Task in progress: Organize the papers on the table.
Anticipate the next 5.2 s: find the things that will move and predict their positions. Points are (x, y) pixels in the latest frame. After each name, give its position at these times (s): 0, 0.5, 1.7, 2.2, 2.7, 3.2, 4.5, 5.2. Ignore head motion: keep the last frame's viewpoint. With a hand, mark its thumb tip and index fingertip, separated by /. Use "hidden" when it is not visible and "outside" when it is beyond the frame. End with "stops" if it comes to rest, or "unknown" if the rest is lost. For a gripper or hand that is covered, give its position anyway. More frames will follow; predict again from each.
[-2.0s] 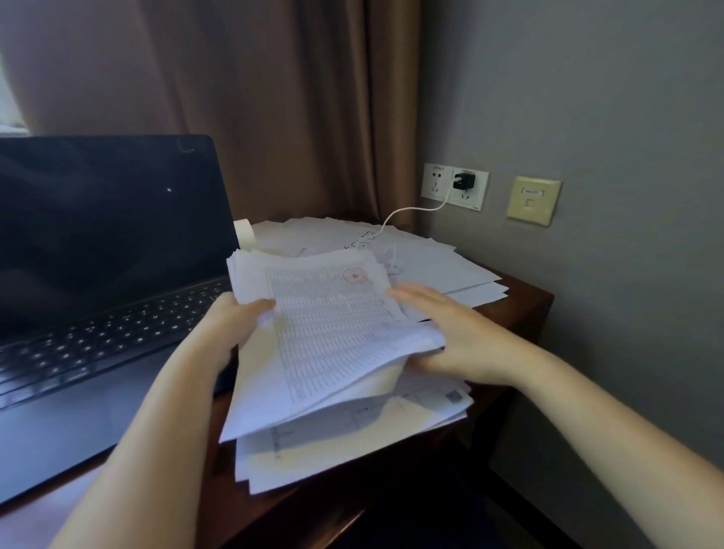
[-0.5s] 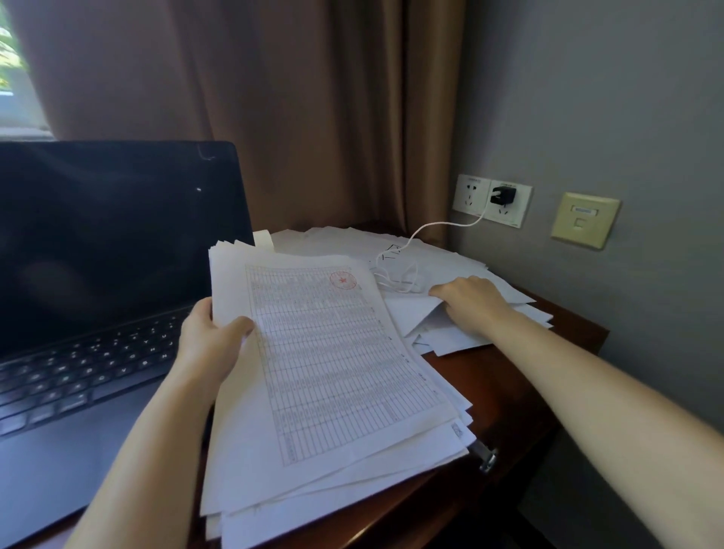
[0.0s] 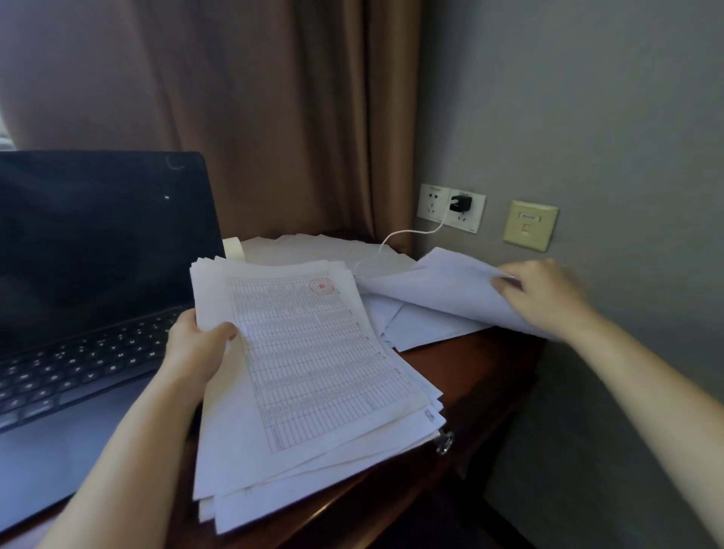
thick stack of papers: (305, 379) (317, 379) (319, 413) (308, 428) (302, 462) (284, 437) (292, 426) (322, 390)
sheets with red stamp: (458, 289) (476, 263) (397, 249) (403, 321) (327, 354) (364, 341) (359, 331) (322, 379)
sheets with scribble drawing: (424, 325) (424, 325) (424, 325) (424, 325) (424, 325) hidden hidden (421, 307)
left hand: (229, 325)/(216, 311) (237, 334)/(228, 325) (229, 324)/(223, 312) (217, 322)/(231, 323) (228, 312)/(236, 317) (225, 317)/(229, 301) (199, 285)/(229, 316) (245, 332)/(226, 320)
right hand: (495, 279)/(505, 296) (521, 238)/(511, 245) (449, 224)/(445, 243) (399, 256)/(398, 264) (325, 303)/(332, 304) (374, 275)/(373, 288) (407, 280)/(396, 281) (420, 293)/(434, 283)

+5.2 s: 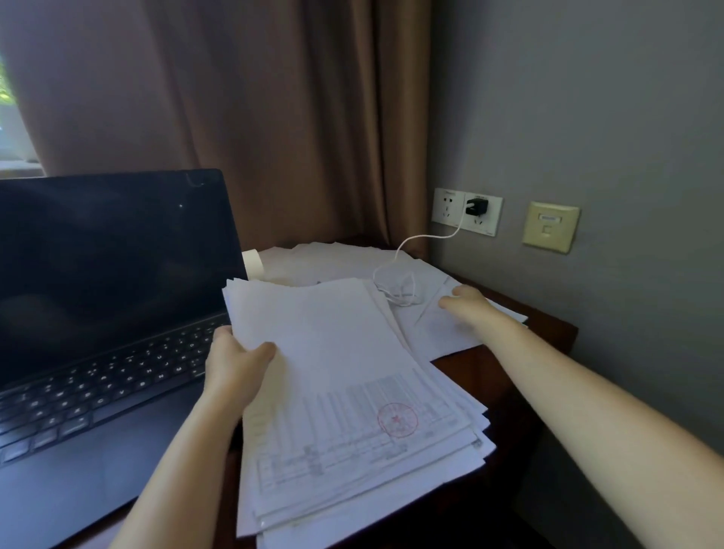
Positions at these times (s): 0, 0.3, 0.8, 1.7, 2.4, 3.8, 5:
thick stack of papers: (345, 402) (345, 388) (343, 387) (345, 392) (350, 410) (324, 500) (324, 465)
sheets with red stamp: (345, 391) (345, 377) (343, 377) (339, 382) (344, 386) hidden (294, 472)
sheets with scribble drawing: (441, 315) (429, 297) (405, 273) (429, 269) (466, 306) (371, 397) (371, 381)
left hand: (268, 345)/(249, 334) (270, 335)/(254, 316) (271, 335)/(252, 317) (268, 335)/(250, 318) (277, 341)/(259, 326) (265, 338)/(260, 341) (269, 335)/(259, 338)
right hand: (440, 300)/(453, 289) (436, 287)/(448, 288) (419, 276)/(422, 282) (454, 282)/(460, 278) (464, 317)/(477, 309) (443, 397)/(444, 365) (416, 325)/(426, 306)

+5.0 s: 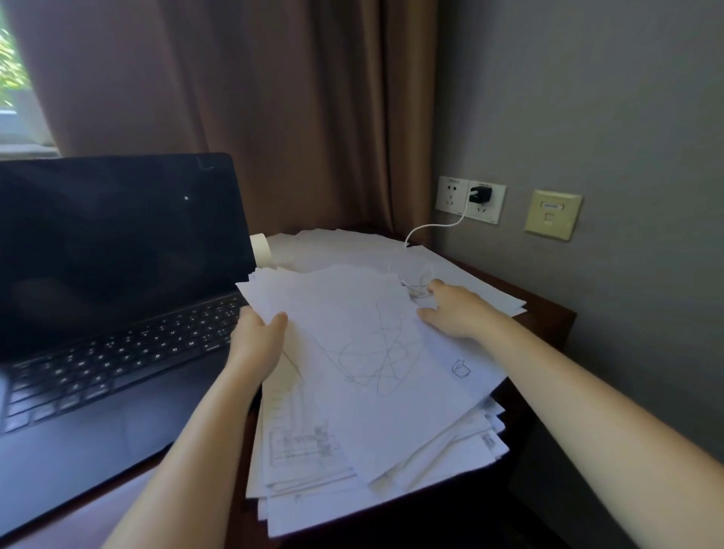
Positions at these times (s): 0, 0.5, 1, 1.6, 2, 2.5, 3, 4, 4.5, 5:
thick stack of papers: (328, 436) (355, 398) (358, 379) (357, 378) (356, 380) (350, 383) stops
sheets with scribble drawing: (373, 357) (355, 386) (358, 374) (357, 373) (356, 375) (350, 372) (353, 375) hidden hidden hidden
blank white sheets: (469, 283) (469, 283) (453, 289) (436, 278) (453, 272) (526, 296) (514, 282) (362, 366) (359, 369) (356, 367)
printed form sheets: hidden hidden hidden hidden hidden hidden hidden (458, 294) (460, 293) (464, 268)
left hand: (276, 314)/(267, 317) (283, 323)/(271, 312) (286, 312)/(274, 297) (285, 315)/(270, 297) (285, 313)/(269, 296) (282, 317)/(262, 301) (282, 322)/(270, 308) (280, 324)/(270, 305) (279, 324)/(274, 309) (279, 324)/(274, 312)
right hand: (418, 307)/(428, 290) (431, 343)/(432, 357) (476, 291)/(507, 288) (447, 289)/(457, 285) (444, 300)/(446, 287) (561, 324)/(552, 316) (567, 293)/(553, 303) (445, 344)/(441, 295) (455, 319)/(427, 291) (490, 263)/(512, 285)

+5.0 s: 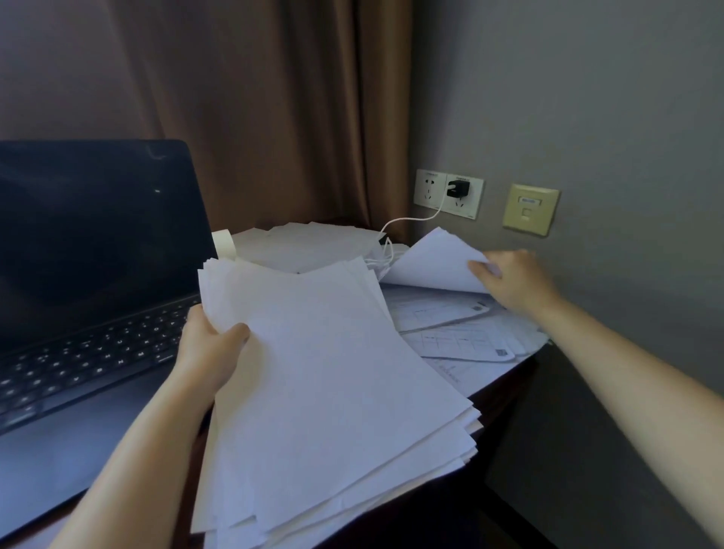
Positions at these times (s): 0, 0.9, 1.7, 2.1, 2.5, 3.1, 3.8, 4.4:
printed form sheets: (441, 266) (527, 271) (338, 369) (339, 369) (338, 376) (337, 370) (315, 378) hidden
printed form sheets: (424, 306) (424, 306) (424, 306) (415, 287) (422, 287) (436, 275) (438, 301) (335, 375)
right hand: (468, 261)/(490, 283) (578, 257)/(556, 242) (353, 360)/(347, 379) (440, 299)/(460, 287) (442, 295)/(462, 290) (487, 297)/(476, 286) (522, 348)/(516, 334) (464, 364)/(458, 369)

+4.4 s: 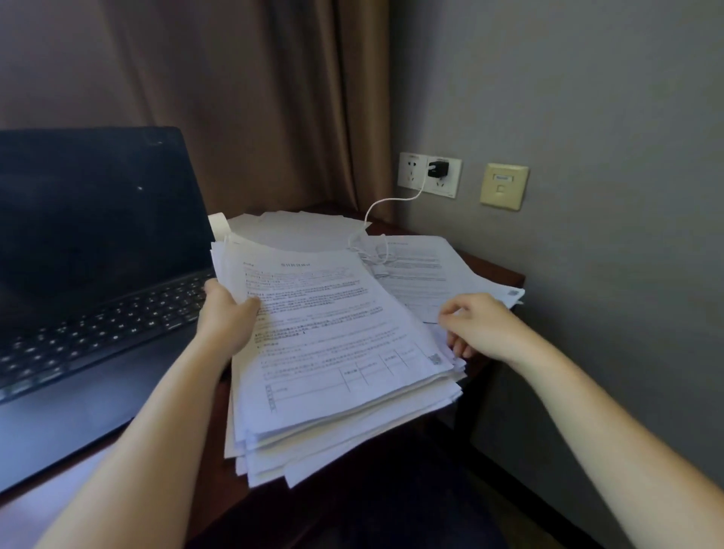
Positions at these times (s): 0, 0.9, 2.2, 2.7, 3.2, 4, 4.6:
thick stack of papers: (328, 351) (331, 349) (328, 367) (326, 356) (336, 356) (329, 357) (328, 368)
printed form sheets: (424, 274) (423, 267) (332, 333) (330, 344) (341, 345) (335, 346) (307, 417)
single printed form: hidden (442, 278) (442, 278) (442, 278) (436, 284) (497, 240) (351, 316)
left hand: (252, 296)/(226, 286) (256, 296)/(231, 280) (259, 295)/(229, 279) (255, 290)/(225, 278) (263, 302)/(231, 278) (262, 303)/(207, 262) (250, 274)/(238, 296)
right hand: (441, 318)/(436, 324) (434, 298)/(434, 280) (431, 324)/(439, 294) (410, 338)/(394, 332) (451, 292)/(487, 277) (547, 275)/(538, 266) (397, 335)/(396, 320)

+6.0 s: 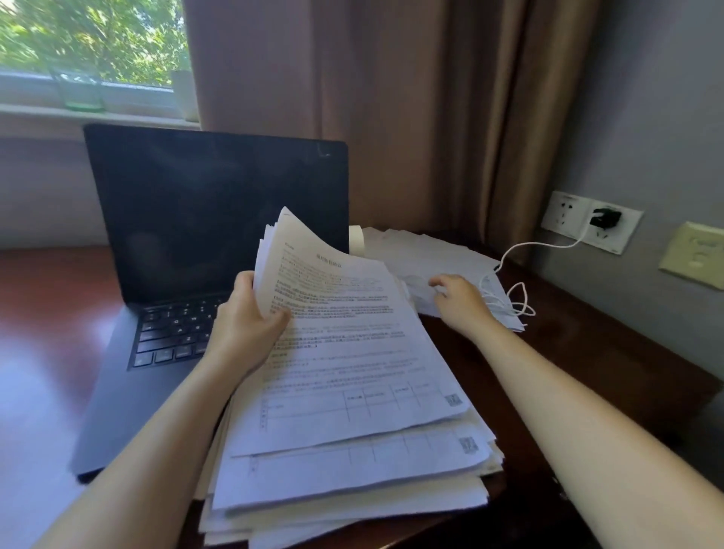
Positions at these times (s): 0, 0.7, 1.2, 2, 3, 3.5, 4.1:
thick stack of papers: (339, 385) (341, 385) (349, 380) (348, 382) (347, 385) (358, 409) (350, 394)
printed form sheets: (351, 466) (356, 476) (365, 473) (365, 475) (357, 466) hidden hidden
bundle of white sheets: (430, 266) (433, 271) (421, 260) (428, 261) (441, 224) (374, 377) (356, 382)
white charging cable: (509, 294) (497, 330) (497, 316) stops
left hand: (284, 309)/(271, 286) (285, 305)/(271, 281) (286, 303)/(271, 281) (287, 305)/(271, 281) (288, 307)/(268, 289) (276, 286)/(273, 313) (290, 312)/(273, 300)
right hand: (441, 293)/(430, 282) (478, 285)/(507, 287) (426, 284)/(477, 271) (448, 286)/(461, 281) (511, 241)/(506, 230) (457, 367)/(466, 330) (411, 316)/(408, 320)

